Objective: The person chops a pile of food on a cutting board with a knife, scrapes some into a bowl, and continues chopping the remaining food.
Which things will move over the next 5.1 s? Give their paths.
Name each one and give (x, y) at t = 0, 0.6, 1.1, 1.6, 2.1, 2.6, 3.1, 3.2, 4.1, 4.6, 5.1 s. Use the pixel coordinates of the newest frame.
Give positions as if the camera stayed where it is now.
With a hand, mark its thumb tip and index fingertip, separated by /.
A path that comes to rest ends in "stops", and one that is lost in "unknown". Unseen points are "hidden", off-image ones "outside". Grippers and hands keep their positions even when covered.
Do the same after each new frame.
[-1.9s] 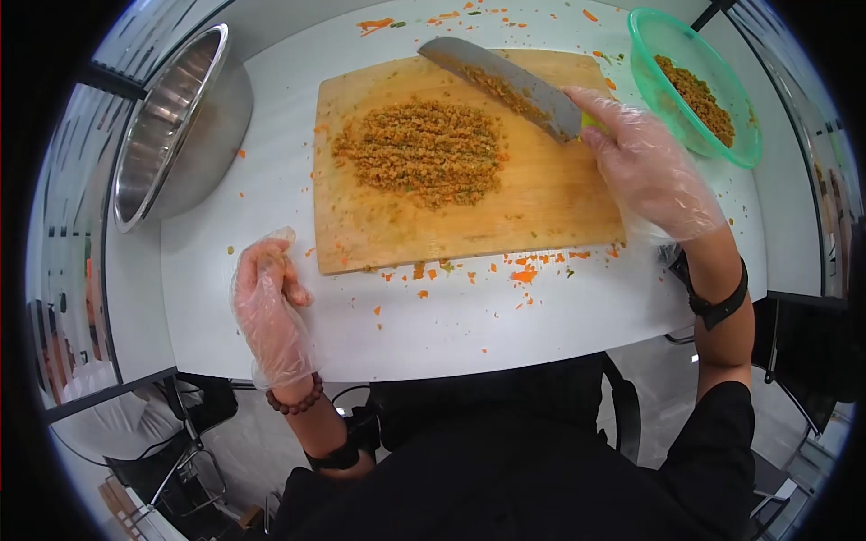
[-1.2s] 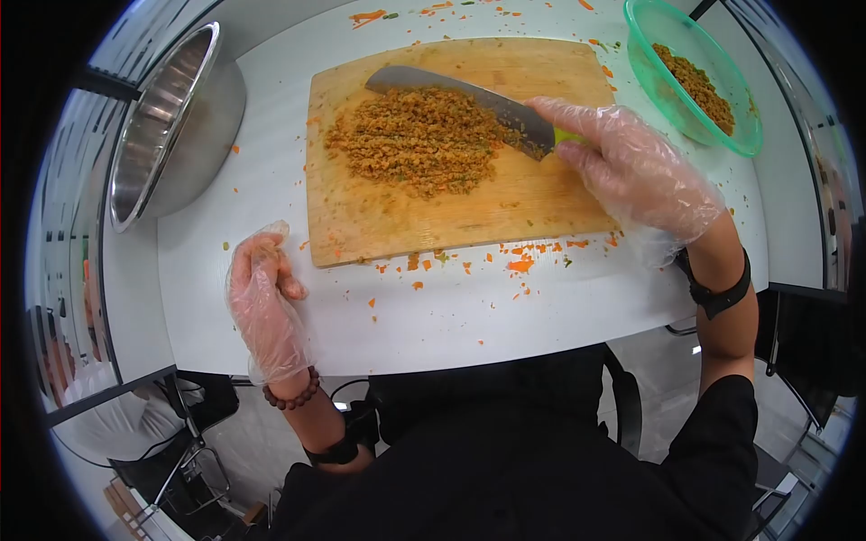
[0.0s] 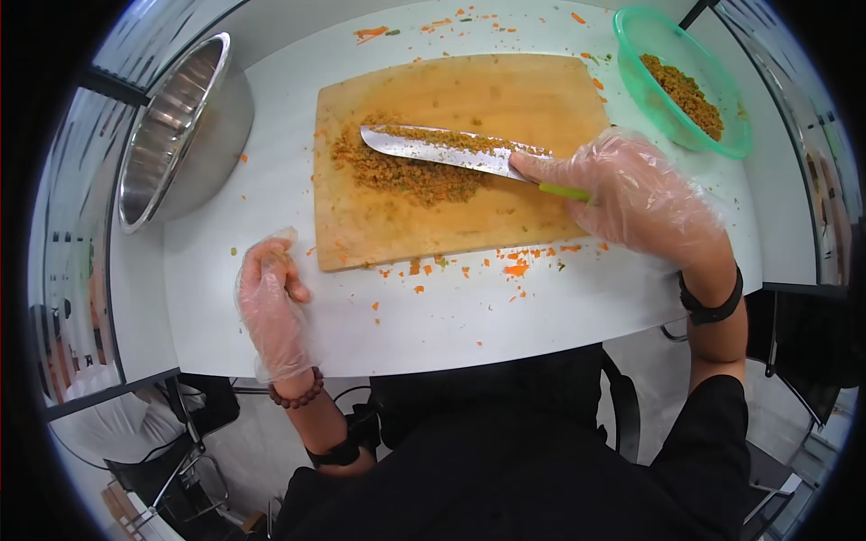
knife with green handle: (484, 156) (563, 163) (692, 129) (735, 155) (732, 163) (741, 182) (751, 205) (748, 205) (748, 202) (754, 241) (768, 286)
green plastic bowl: (681, 87) (681, 87) (681, 87) (681, 87) (681, 87) (681, 87) (681, 87) (681, 87) (698, 110) stops
left hand: (271, 250)/(286, 241) (272, 264)/(287, 243) (275, 252)/(289, 241) (274, 251)/(288, 239) (274, 253)/(286, 236) (275, 253)/(287, 236) (275, 255)/(285, 235) (267, 260)/(278, 239) (701, 141)/(703, 165) (692, 163)/(701, 171) (695, 161)/(701, 167)
right hand: (580, 200)/(517, 153) (647, 213)/(608, 165) (719, 182)/(695, 160) (753, 177)/(743, 201) (748, 185)/(742, 201) (759, 209)/(754, 233) (768, 235)/(761, 260) (767, 237)/(760, 262) (761, 229)/(752, 243) (771, 271)/(759, 286) (788, 317)/(772, 322)

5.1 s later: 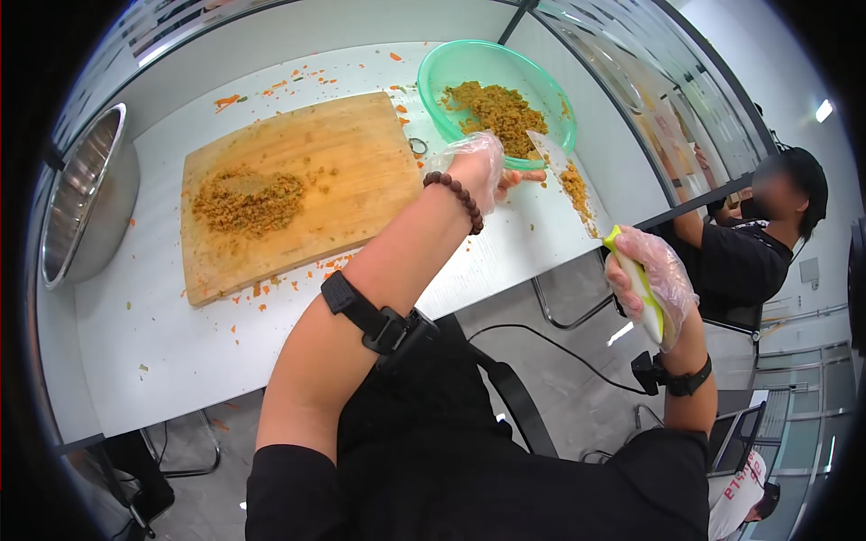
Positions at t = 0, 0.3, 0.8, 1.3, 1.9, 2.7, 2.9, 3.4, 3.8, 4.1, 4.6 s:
knife with green handle: (589, 216) (612, 236) (594, 134) (548, 127) (573, 153) (657, 223) (602, 188) (342, 177) (289, 182) (283, 194) (277, 203)
green plastic bowl: (495, 104) (495, 104) (486, 99) (485, 99) (488, 100) (468, 90) stops
left hand: (494, 144)/(505, 148) (493, 140)/(510, 147) (483, 130)/(509, 142) (483, 131)/(504, 143) (480, 130)/(494, 139) (465, 105)/(482, 120) (445, 109)/(463, 132) (146, 219)/(173, 219) (130, 206)/(155, 206) (133, 206)/(155, 215) (130, 202)/(150, 208)
right hand: (622, 233)/(611, 247) (650, 255)/(633, 266) (608, 174)/(608, 147) (581, 170)/(567, 141) (620, 201)/(599, 168) (672, 282)/(665, 239) (635, 245)/(605, 209) (379, 210)/(378, 185) (329, 227)/(306, 167) (329, 233)/(298, 174) (322, 237)/(295, 179)

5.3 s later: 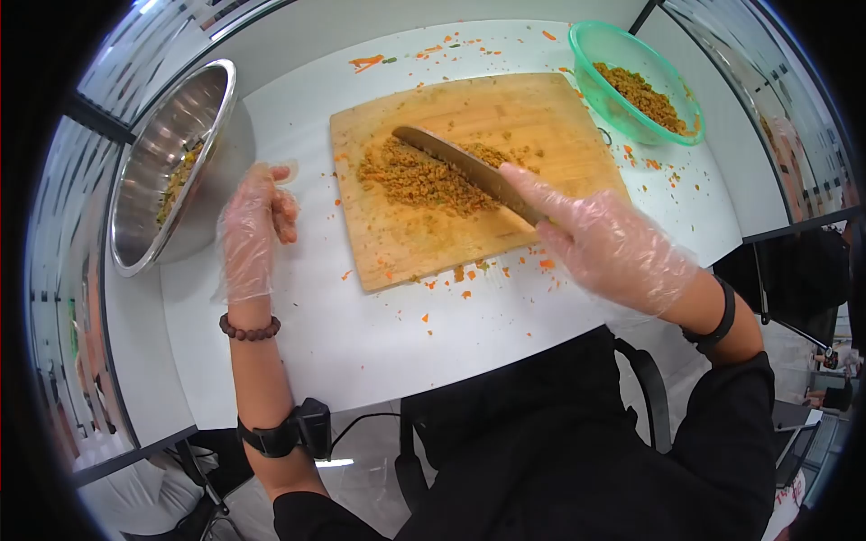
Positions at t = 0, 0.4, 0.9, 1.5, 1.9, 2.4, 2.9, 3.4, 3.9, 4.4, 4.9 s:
knife with green handle: (491, 183) (481, 186) (479, 183) (468, 205) (472, 201) (477, 210) (481, 218) (506, 178) (553, 120) (507, 132) (502, 136)
pile of minced vegetables: (432, 176) (432, 176) (432, 176) (449, 165) (446, 160) (452, 160) (458, 159) (460, 146) (458, 154) (460, 154) (460, 162)
right hand: (551, 227)/(513, 160) (546, 231)/(508, 166) (543, 235)/(503, 163) (538, 249)/(493, 187) (551, 253)/(502, 189) unknown

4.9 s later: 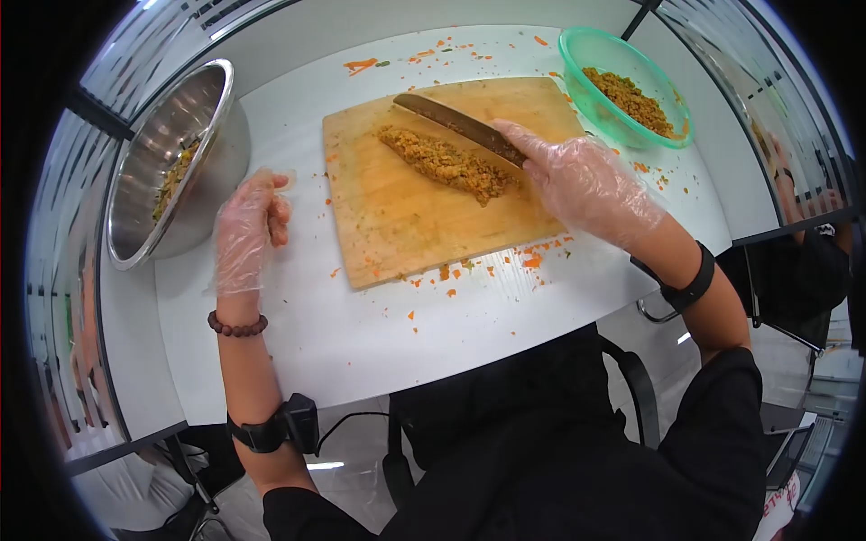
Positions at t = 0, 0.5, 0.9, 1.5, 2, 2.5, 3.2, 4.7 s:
knife with green handle: (487, 138) (447, 220) (463, 189) (467, 192) (497, 140) (485, 150) (515, 203) (490, 100)
right hand: (536, 167)/(506, 120) (511, 253)/(477, 205) (509, 211)/(498, 192) (512, 215)/(515, 208) (535, 168)/(535, 157) (528, 180)/(527, 168) (564, 170)/(556, 169) (527, 120)/(529, 112)

